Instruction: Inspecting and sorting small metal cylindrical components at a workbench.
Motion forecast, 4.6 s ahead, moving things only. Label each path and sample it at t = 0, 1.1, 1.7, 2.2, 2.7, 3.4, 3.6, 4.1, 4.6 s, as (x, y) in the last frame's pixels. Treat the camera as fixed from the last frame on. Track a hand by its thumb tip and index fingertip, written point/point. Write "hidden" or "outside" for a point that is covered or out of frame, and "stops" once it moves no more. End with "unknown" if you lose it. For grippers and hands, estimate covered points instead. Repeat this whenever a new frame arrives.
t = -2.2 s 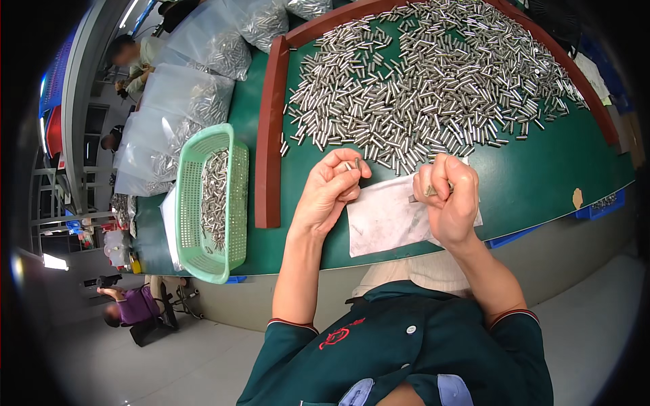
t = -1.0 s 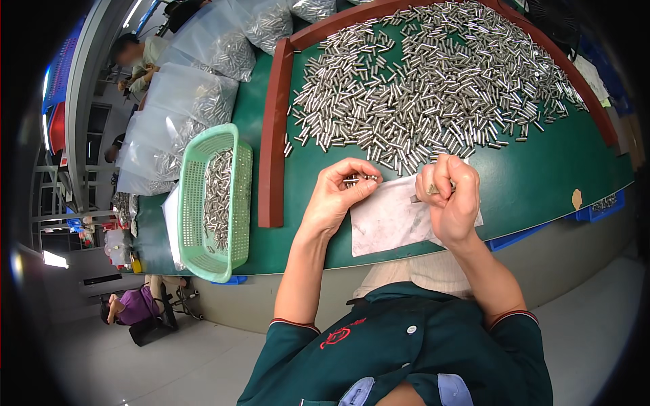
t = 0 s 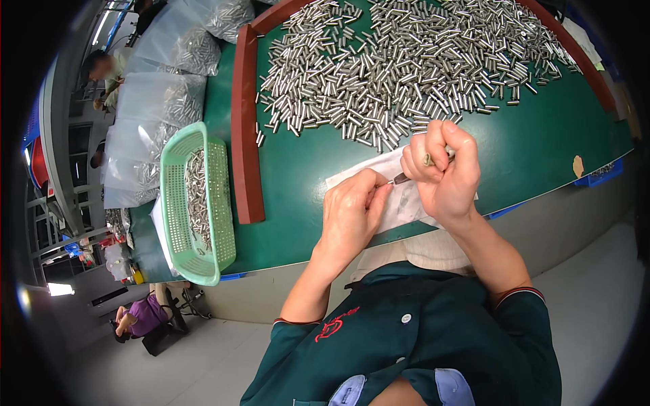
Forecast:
metal scraping tool with wrapped handle: (418, 168) (411, 174) (415, 173) (418, 173) (417, 172) (417, 171) (408, 179) (414, 173) (414, 171)
handful of small metal cylinders: hidden hidden (331, 188) hidden hidden hidden hidden (341, 202) (341, 197)
small metal cylinder: hidden hidden hidden (370, 153) (390, 183) (391, 183) (390, 184) (355, 173) (358, 170)
left hand: (384, 188)/(378, 187) (381, 188)/(376, 189) (321, 158)/(343, 171) (363, 160)/(359, 157) (381, 187)/(376, 187) (381, 189)/(375, 190) (382, 189)/(376, 190) (347, 176)/(356, 177) (350, 174)/(364, 160)
right hand: (445, 123)/(442, 164) (423, 136)/(428, 175) unknown

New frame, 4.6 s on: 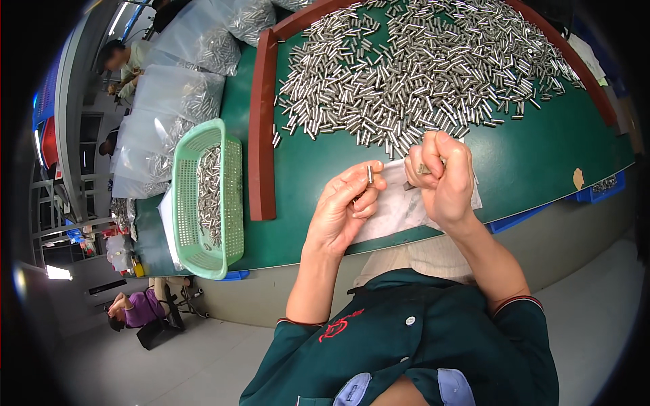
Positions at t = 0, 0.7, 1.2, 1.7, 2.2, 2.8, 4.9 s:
handful of small metal cylinders: (352, 200) (348, 195) (345, 192) (356, 203) (352, 178) (353, 181) (350, 172)
small metal cylinder: hidden hidden (381, 176) (394, 188) (373, 171) (377, 174) hidden
left hand: (362, 178)/(376, 166) (367, 149)/(358, 146) (370, 182)/(368, 178) (379, 193)/(378, 191) (363, 176)/(366, 169) (363, 176)/(372, 170) (354, 157)/(365, 157)

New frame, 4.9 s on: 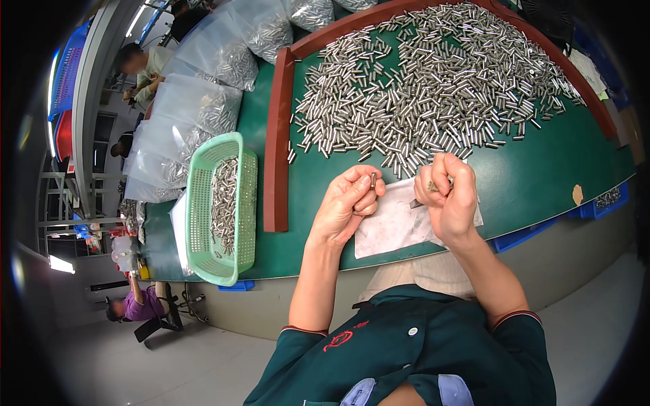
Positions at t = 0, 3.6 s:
left hand: (364, 176)/(375, 176) (358, 162)/(367, 159)

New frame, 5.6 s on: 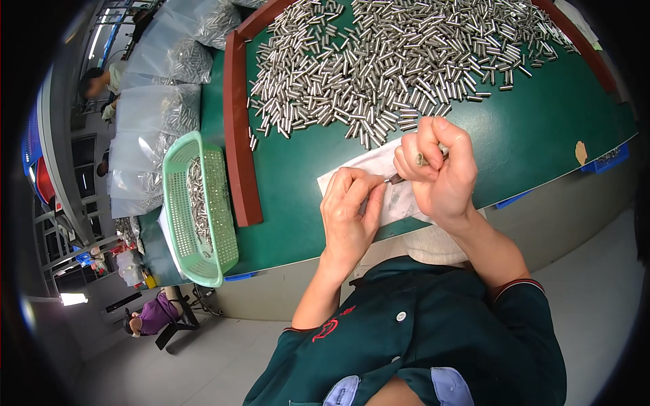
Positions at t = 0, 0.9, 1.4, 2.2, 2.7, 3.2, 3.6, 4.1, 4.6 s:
small metal cylinder: (387, 181) (367, 180) (343, 172) hidden hidden hidden hidden hidden hidden
small metal cylinder: hidden hidden hidden hidden (399, 197) (388, 190) (380, 184) stops
left hand: (377, 188)/(374, 184) (362, 182)/(359, 177) (337, 173)/(345, 167) (326, 128)/(323, 126) (371, 188)/(368, 185) (379, 200)/(374, 196) (371, 195)/(366, 195) stops

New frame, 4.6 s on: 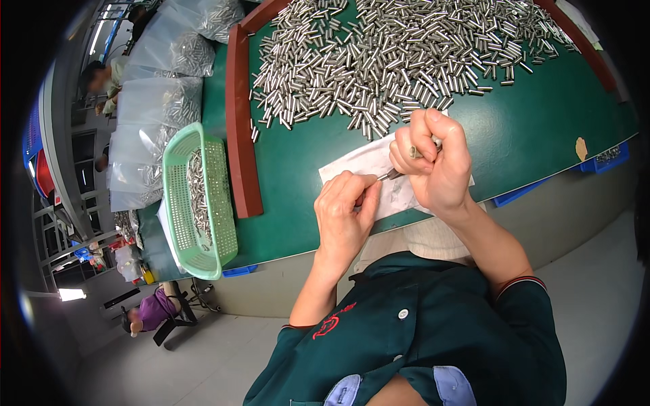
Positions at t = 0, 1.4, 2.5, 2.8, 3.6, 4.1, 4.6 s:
small metal cylinder: (382, 178) (340, 157) (334, 157) (335, 157) hidden hidden hidden
left hand: (374, 187)/(368, 187) (335, 162)/(335, 154) (321, 152)/(342, 145) (322, 153)/(344, 145) (353, 130)/(346, 128) (337, 129)/(344, 133) (337, 131)/(345, 133)

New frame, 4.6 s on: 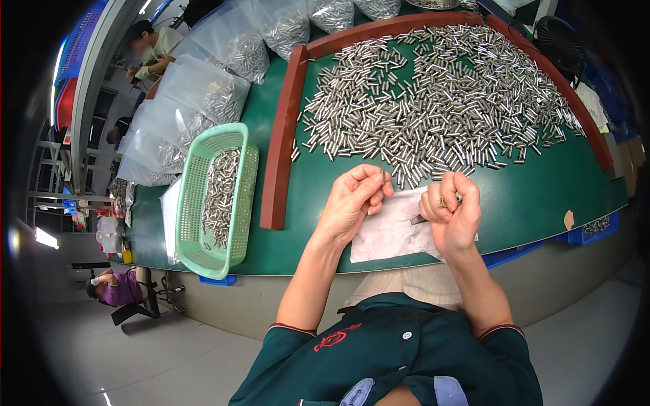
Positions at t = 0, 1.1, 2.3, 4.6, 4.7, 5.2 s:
small metal cylinder: (383, 176) (407, 225) stops
left hand: (377, 175)/(383, 179) (398, 230)/(395, 228) stops

